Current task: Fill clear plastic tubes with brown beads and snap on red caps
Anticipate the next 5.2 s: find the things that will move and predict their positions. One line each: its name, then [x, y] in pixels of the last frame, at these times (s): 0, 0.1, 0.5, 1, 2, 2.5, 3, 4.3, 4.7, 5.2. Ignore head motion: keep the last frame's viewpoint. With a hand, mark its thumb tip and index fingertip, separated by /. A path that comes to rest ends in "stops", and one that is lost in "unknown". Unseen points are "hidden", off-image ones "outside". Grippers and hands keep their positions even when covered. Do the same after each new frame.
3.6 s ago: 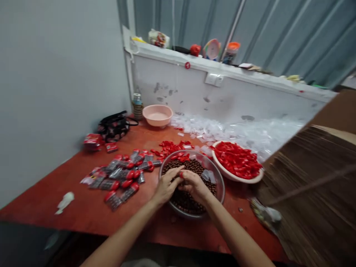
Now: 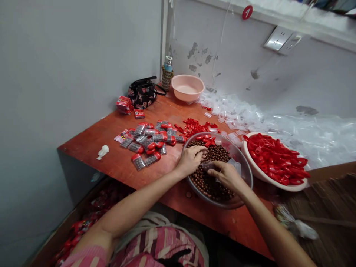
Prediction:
clear plastic tube: [207, 166] [214, 161] [207, 161] [213, 157] [211, 157] [211, 158] [212, 158] [205, 149] [208, 151] [207, 159]
red cap: hidden hidden hidden hidden hidden hidden hidden [218, 143] [221, 144] [213, 157]
left hand: [202, 152]/[209, 149] [202, 151]/[209, 148] [199, 151]/[207, 144] [208, 158]/[215, 153] [208, 159]/[215, 155] [208, 159]/[214, 156] [208, 159]/[215, 158] [205, 147]/[209, 144] [210, 154]/[213, 148] [209, 161]/[215, 157]
right hand: [211, 169]/[210, 170] [217, 163]/[214, 163] [208, 165]/[206, 161] [215, 163]/[216, 152] [218, 163]/[211, 155] [216, 163]/[210, 157] [220, 168]/[220, 166] [216, 151]/[210, 149] [223, 149]/[219, 141] [217, 161]/[210, 155]

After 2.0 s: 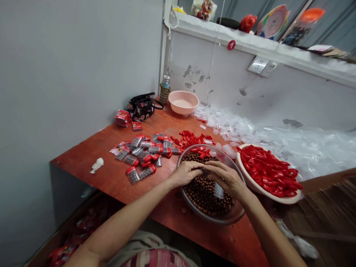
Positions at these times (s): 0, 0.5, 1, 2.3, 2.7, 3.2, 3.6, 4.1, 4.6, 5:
clear plastic tube: [205, 170] [205, 170] [206, 170] [199, 161] [202, 163] [201, 171] [199, 169] [202, 170] [200, 170] [184, 149]
red cap: hidden hidden hidden [212, 155] [215, 157] [206, 169] [203, 167] [209, 170] [206, 169] [190, 147]
left hand: [203, 171]/[208, 168] [202, 171]/[208, 168] [203, 171]/[209, 170] [199, 160]/[203, 156] [203, 167]/[207, 161] [203, 173]/[209, 170] [203, 171]/[208, 170] [205, 171]/[210, 167] [204, 171]/[209, 168] [188, 153]/[190, 145]
right hand: [212, 175]/[204, 167] [210, 176]/[204, 170] [214, 181]/[215, 179] [211, 163]/[205, 162] [216, 161]/[212, 154] [210, 173]/[204, 167] [207, 171]/[202, 164] [217, 169]/[214, 165] [207, 167]/[203, 168] [224, 173]/[219, 166]

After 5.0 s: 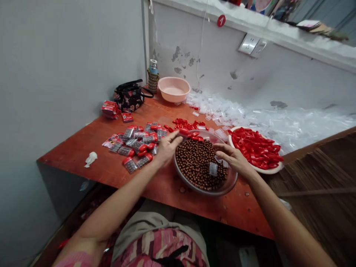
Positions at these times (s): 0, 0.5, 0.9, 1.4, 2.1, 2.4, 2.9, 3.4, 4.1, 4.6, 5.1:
clear plastic tube: [213, 169] [209, 165] [194, 156] [204, 153] [200, 154] [196, 149] [196, 152] [196, 150] [198, 154] [197, 155] [193, 158]
red cap: hidden hidden hidden hidden hidden hidden hidden [200, 136] [206, 149] [201, 150] [197, 155]
left hand: [181, 138]/[183, 131] [185, 143]/[187, 137] [187, 145]/[191, 141] [198, 154]/[204, 145] [196, 156]/[203, 151] [194, 152]/[199, 146] [194, 154]/[201, 149] [195, 153]/[199, 148] [198, 155]/[202, 153] [199, 159]/[204, 154] [197, 161]/[201, 160]
right hand: [216, 153]/[211, 147] [208, 167]/[209, 162] [196, 161]/[192, 160] [204, 160]/[201, 149] [208, 153]/[207, 152] [202, 142]/[199, 141] [202, 156]/[201, 155] [202, 141]/[200, 139] [206, 154]/[209, 150] [203, 158]/[201, 151] [203, 160]/[200, 160]

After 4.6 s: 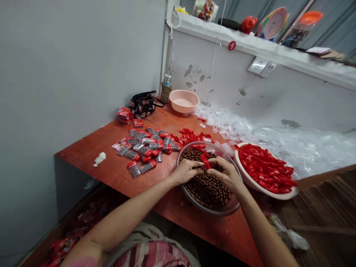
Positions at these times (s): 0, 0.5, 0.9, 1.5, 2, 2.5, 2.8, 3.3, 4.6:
clear plastic tube: [201, 168] [197, 170] [200, 174] [199, 163] [197, 161] [156, 136] hidden hidden hidden
red cap: [206, 162] [202, 168] [205, 171] [204, 160] [201, 158] [160, 134] hidden hidden hidden
clear plastic tube: hidden hidden hidden [230, 176] [230, 176] [225, 174] [223, 171] [205, 166] [209, 166]
left hand: [203, 172]/[209, 167] [201, 174]/[206, 173] [204, 178]/[207, 178] [201, 165]/[205, 162] [200, 162]/[204, 158] [162, 136]/[162, 131] [190, 153]/[192, 146] [193, 155]/[196, 151] [205, 166]/[210, 163]
right hand: [208, 171]/[206, 164] [207, 173]/[204, 173] [207, 181]/[203, 158] [198, 174]/[205, 153] [196, 170]/[203, 151] [225, 173]/[221, 166] [221, 173]/[219, 167] [208, 169]/[203, 168] [211, 171]/[211, 163]

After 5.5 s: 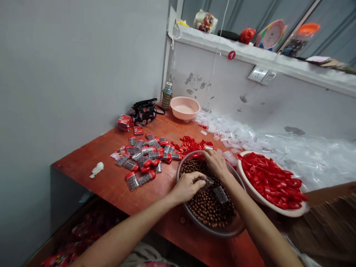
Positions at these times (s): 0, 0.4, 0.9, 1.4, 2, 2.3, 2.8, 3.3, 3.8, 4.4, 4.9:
clear plastic tube: [207, 182] [200, 174] [204, 178] [203, 184] [206, 194] [205, 183] [202, 177] [162, 147] hidden hidden hidden
red cap: [202, 156] [204, 159] [211, 170] [208, 179] [213, 194] [211, 179] [206, 174] [167, 145] hidden hidden hidden
clear plastic tube: [221, 195] [221, 195] [221, 195] [221, 195] hidden hidden hidden [220, 193] [204, 179] [208, 180] [204, 173]
left hand: [204, 182]/[208, 180] [199, 175]/[203, 170] [203, 178]/[207, 175] [203, 184]/[210, 179] [209, 195]/[215, 193] [205, 183]/[210, 179] [203, 179]/[208, 173] [166, 149]/[167, 142] [193, 169]/[198, 162] [205, 181]/[209, 172] [203, 177]/[206, 167]
right hand: [207, 157]/[202, 154] [206, 164]/[207, 163] [214, 180]/[214, 173] [212, 186]/[210, 182] [218, 196]/[204, 183] [208, 193]/[212, 172] [201, 184]/[207, 166] [220, 197]/[222, 189] [209, 184]/[204, 182] [208, 187]/[206, 175] [215, 172]/[212, 166]

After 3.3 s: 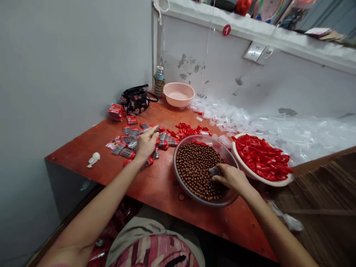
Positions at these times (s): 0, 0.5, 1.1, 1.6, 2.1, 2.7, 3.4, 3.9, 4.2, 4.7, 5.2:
clear plastic tube: [215, 172] [200, 161] [203, 160] [198, 154] [190, 149] [197, 154] [197, 163] [198, 162] [199, 163] [195, 159] [148, 127]
red cap: hidden hidden [197, 143] [197, 143] [194, 142] [205, 147] [201, 162] [204, 160] [204, 161] [198, 155] [154, 127]
left hand: [161, 134]/[161, 127] [188, 152]/[193, 145] [199, 161]/[204, 153] [198, 157]/[200, 149] [190, 147]/[192, 144] [197, 156]/[202, 151] [198, 164]/[204, 163] [200, 160]/[205, 156] [201, 163]/[206, 159] [196, 157]/[202, 154] [154, 130]/[155, 124]
right hand: [215, 175]/[217, 169] [204, 165]/[200, 164] [203, 166]/[201, 157] [210, 153]/[207, 148] [198, 143]/[197, 142] [208, 150]/[205, 139] [209, 167]/[200, 159] [215, 161]/[214, 157] [207, 162]/[199, 159] [203, 154]/[193, 157] [192, 149]/[190, 148]

